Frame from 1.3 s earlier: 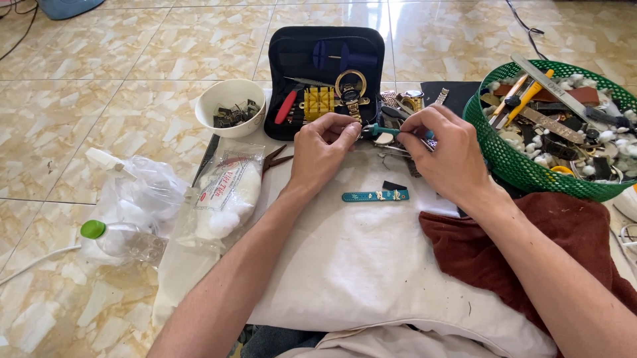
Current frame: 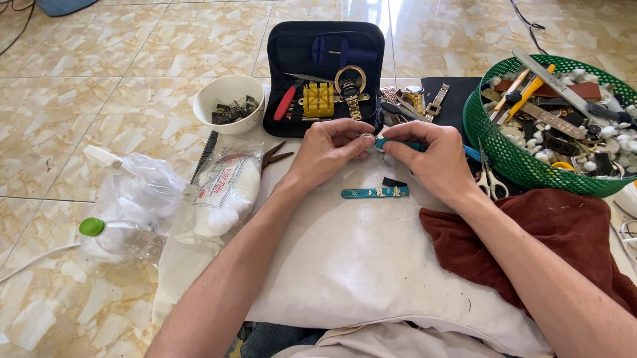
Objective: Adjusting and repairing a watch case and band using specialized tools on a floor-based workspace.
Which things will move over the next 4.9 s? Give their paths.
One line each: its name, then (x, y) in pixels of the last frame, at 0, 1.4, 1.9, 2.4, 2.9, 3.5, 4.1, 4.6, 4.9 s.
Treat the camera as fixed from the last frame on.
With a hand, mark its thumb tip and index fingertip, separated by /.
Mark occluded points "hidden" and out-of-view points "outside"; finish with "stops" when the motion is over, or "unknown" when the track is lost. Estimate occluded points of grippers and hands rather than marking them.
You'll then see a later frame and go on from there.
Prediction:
teal watch strap with buckle: (398, 145) (410, 152) (401, 158) (406, 150) (405, 149) (400, 156) stops
left hand: (371, 142)/(373, 129) (369, 151)/(375, 139) (367, 150)/(375, 140) (374, 152)/(380, 144) (372, 142)/(375, 142) (368, 147)/(371, 147) (367, 150)/(370, 149) stops
right hand: (388, 148)/(384, 135) (398, 155)/(391, 143) (387, 163)/(388, 157) (389, 148)/(387, 147) (395, 154)/(388, 138) (386, 159)/(380, 150) stops

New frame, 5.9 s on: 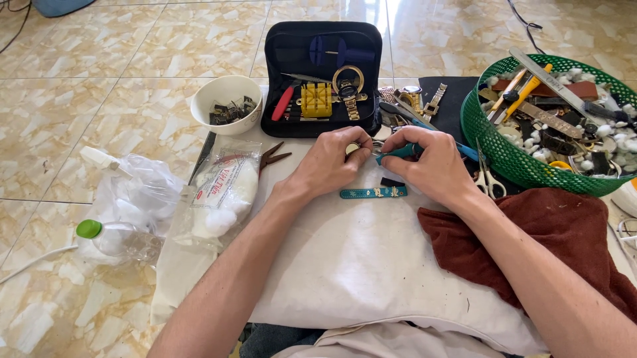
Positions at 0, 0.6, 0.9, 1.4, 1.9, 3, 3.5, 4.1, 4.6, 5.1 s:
left hand: (369, 155)/(367, 156) (368, 155)/(368, 156) (370, 157)/(370, 156) (369, 156)/(368, 156) (367, 153)/(367, 153) (371, 150)/(370, 153) (372, 148)/(372, 152) (372, 149)/(371, 151) (371, 151)/(374, 143) (378, 159)/(379, 141)

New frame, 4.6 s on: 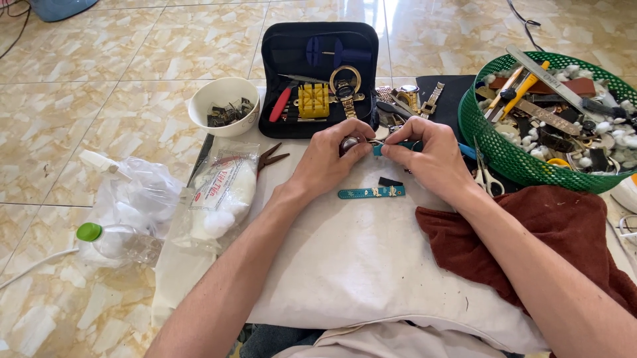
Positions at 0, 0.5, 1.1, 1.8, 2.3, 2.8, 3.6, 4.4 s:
teal watch strap with buckle: (396, 146) (395, 146) (396, 146) (397, 145) (394, 144) (390, 144) (391, 148) (376, 149)
left hand: (369, 149)/(372, 141) (376, 157)/(376, 139) (376, 156)/(376, 139) (377, 158)/(375, 141) (374, 158)/(372, 142) (374, 155)/(371, 138) (374, 158)/(375, 140) (378, 163)/(376, 143)
right hand: (388, 153)/(387, 143) (388, 151)/(386, 139) (386, 151)/(385, 139) (387, 149)/(388, 139) (387, 152)/(386, 130) (401, 157)/(388, 128) (387, 148)/(378, 142) (386, 148)/(378, 147)

